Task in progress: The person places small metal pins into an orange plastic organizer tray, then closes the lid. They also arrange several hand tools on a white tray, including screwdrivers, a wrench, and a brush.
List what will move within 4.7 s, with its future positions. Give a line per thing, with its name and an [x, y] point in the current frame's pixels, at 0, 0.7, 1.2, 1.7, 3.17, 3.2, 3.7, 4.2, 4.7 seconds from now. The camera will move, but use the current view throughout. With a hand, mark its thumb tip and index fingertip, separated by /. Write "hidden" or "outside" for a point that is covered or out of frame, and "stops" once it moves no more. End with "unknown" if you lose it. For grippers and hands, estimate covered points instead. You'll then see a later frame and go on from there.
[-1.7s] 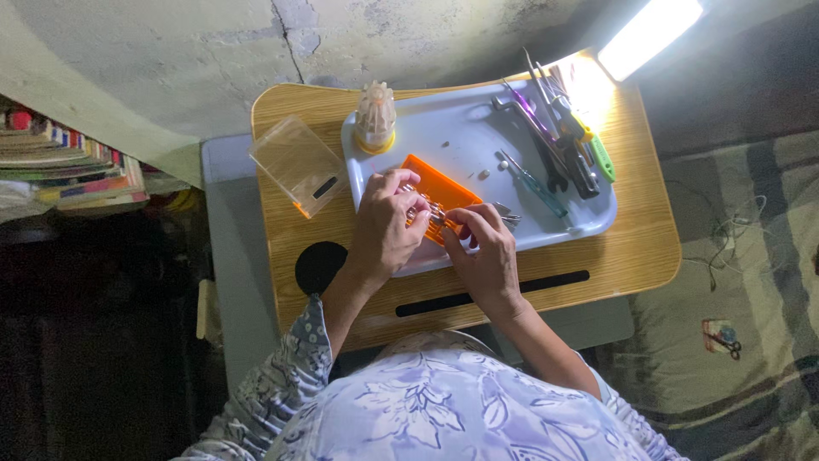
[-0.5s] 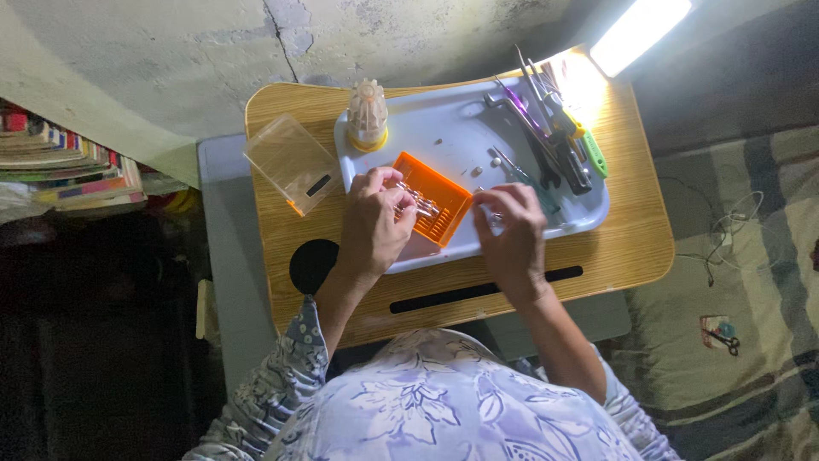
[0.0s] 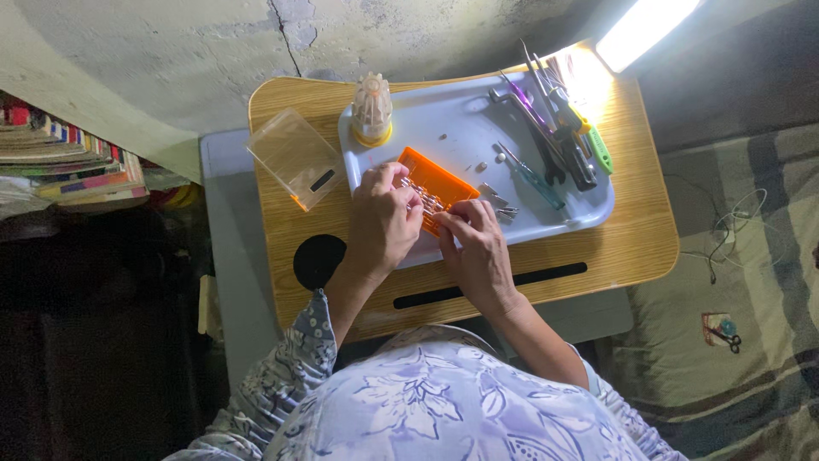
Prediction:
thin metal screwdriver bit: hidden hidden [489, 190] [488, 190] [443, 211] [441, 211] hidden hidden hidden
right hand: [442, 231]/[437, 216] [437, 238]/[434, 222] [492, 193]/[498, 186] [490, 188]/[496, 189] [456, 216]/[452, 210] [455, 218]/[450, 212] [446, 233]/[439, 219] [441, 229]/[437, 216] [443, 235]/[433, 214]

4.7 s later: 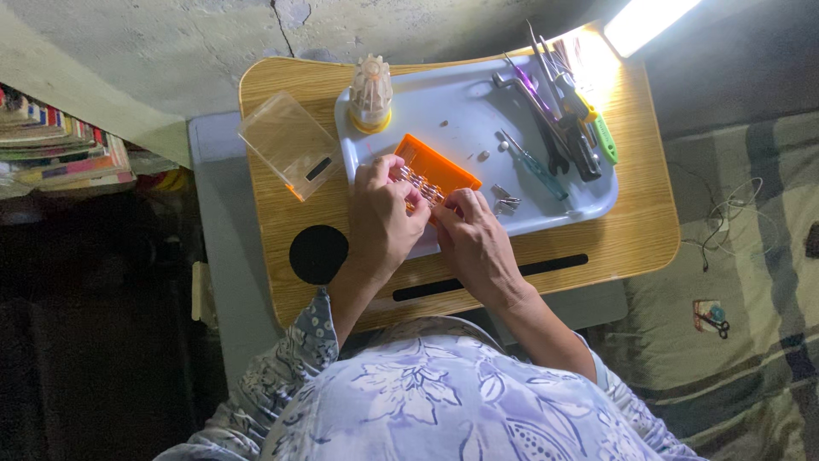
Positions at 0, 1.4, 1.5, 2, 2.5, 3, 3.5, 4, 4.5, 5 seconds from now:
thin metal screwdriver bit: hidden [497, 194] [497, 193] [498, 189] [433, 207] hidden hidden hidden hidden hidden
left hand: [424, 200]/[414, 201] [404, 204]/[396, 201] [405, 203]/[395, 200] [401, 204]/[393, 199] [427, 207]/[422, 200] [421, 204]/[415, 201] [422, 205]/[415, 199] [415, 197]/[408, 192] stops
right hand: [439, 230]/[429, 209] [503, 199]/[508, 189] [500, 198]/[505, 191] [503, 191]/[508, 189] [439, 214]/[445, 206] [441, 215]/[443, 206] [443, 224]/[436, 213] [441, 240]/[429, 219] [518, 200]/[519, 194] [509, 205]/[513, 198]

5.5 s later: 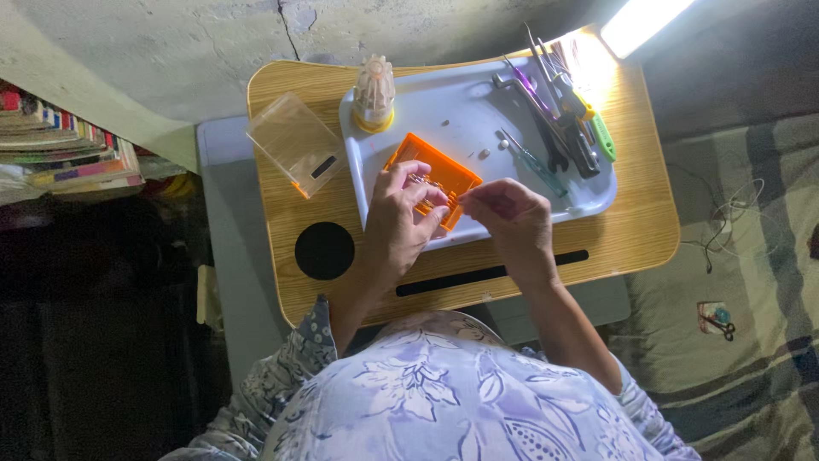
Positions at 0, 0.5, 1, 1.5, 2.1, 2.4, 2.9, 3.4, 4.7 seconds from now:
thin metal screwdriver bit: [457, 201] [452, 200] [445, 188] [452, 191] hidden hidden hidden hidden hidden
thin metal screwdriver bit: hidden hidden hidden hidden hidden [503, 195] [503, 191] [452, 201] [451, 194]
left hand: [445, 210]/[441, 202] [446, 202]/[442, 197] [442, 187]/[438, 186] [446, 185]/[443, 182] [440, 189]/[441, 174] [433, 189]/[434, 178] [437, 198]/[436, 187] [443, 199]/[438, 194] [443, 187]/[437, 183]
right hand: [466, 202]/[469, 194] [464, 203]/[461, 200] [473, 199]/[468, 188] [466, 209]/[456, 194] [495, 198]/[494, 189] [507, 200]/[510, 192] [503, 194]/[507, 189] [455, 210]/[463, 200] [457, 209]/[454, 202]

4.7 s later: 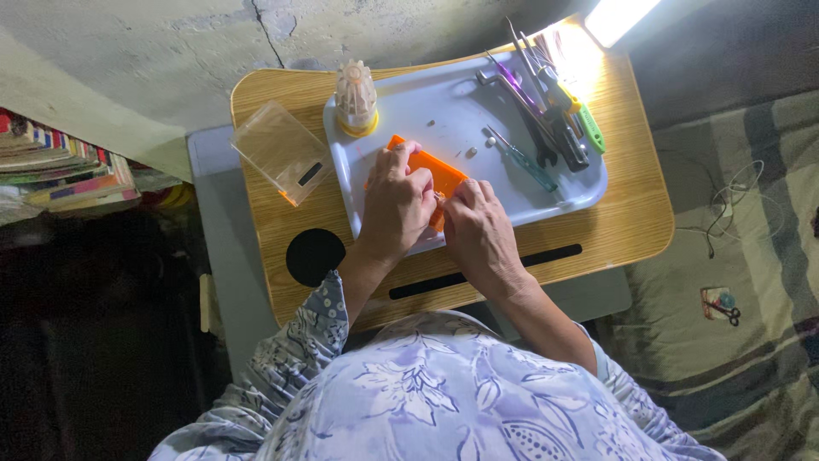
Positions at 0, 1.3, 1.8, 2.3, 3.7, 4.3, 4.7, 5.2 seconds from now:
left hand: [431, 191]/[425, 187] [420, 201]/[413, 194] [420, 207]/[414, 201] [428, 216]/[423, 207] [438, 200]/[436, 191] [429, 198]/[424, 196] stops
right hand: [445, 213]/[442, 205] [490, 209]/[496, 200] [483, 202]/[481, 184] [481, 204]/[482, 183] [456, 199]/[454, 192] [457, 201]/[456, 195] [463, 202]/[460, 197] [455, 217]/[446, 207]

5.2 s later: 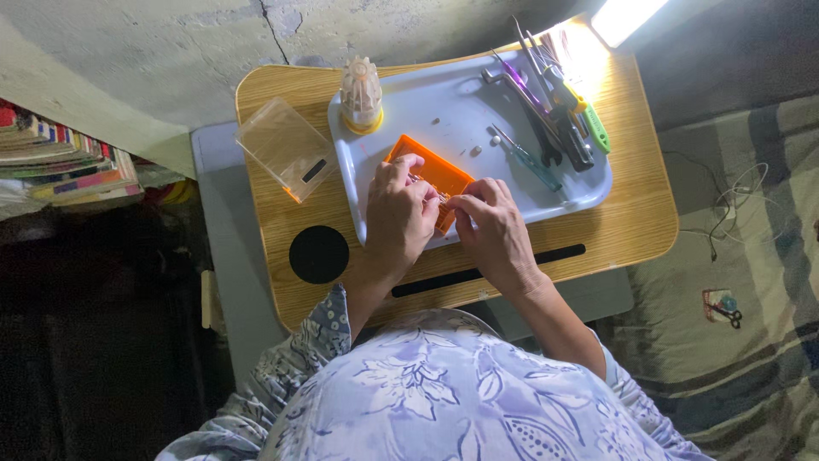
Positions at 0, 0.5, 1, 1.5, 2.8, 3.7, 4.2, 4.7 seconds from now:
left hand: [434, 198]/[429, 196] [435, 198]/[430, 198] [426, 200]/[425, 192] [428, 205]/[428, 195] [398, 203]/[396, 169] [402, 193]/[390, 152] stops
right hand: [459, 214]/[450, 203] [452, 222]/[448, 214] [482, 206]/[478, 198] [477, 219]/[482, 212] [461, 172]/[460, 167] [498, 158]/[497, 147] [479, 156]/[479, 152] [420, 150]/[418, 147]

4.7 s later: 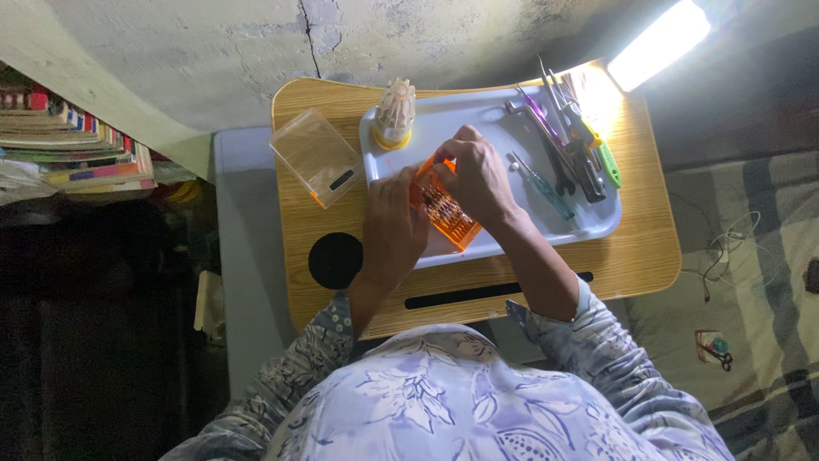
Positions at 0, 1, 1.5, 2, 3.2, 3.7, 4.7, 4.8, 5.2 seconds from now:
orange plastic organizer tray: [449, 202] [449, 202] [449, 202] [449, 202] [449, 202] [449, 202] [447, 201] [447, 200] [423, 204]
left hand: [421, 206]/[413, 166] [419, 205]/[412, 164] [420, 204]/[413, 167] [420, 205]/[415, 171] [420, 206]/[414, 166] [419, 205]/[413, 167] [415, 204]/[411, 165] [416, 203]/[409, 163] [322, 171]/[314, 154]
right hand: [440, 164]/[438, 161] [467, 159]/[465, 156] [466, 151]/[463, 149] [463, 144]/[463, 141] [494, 172]/[492, 164] [478, 165]/[481, 170] [487, 198]/[489, 192] [485, 198]/[484, 196] [457, 217]/[459, 202]

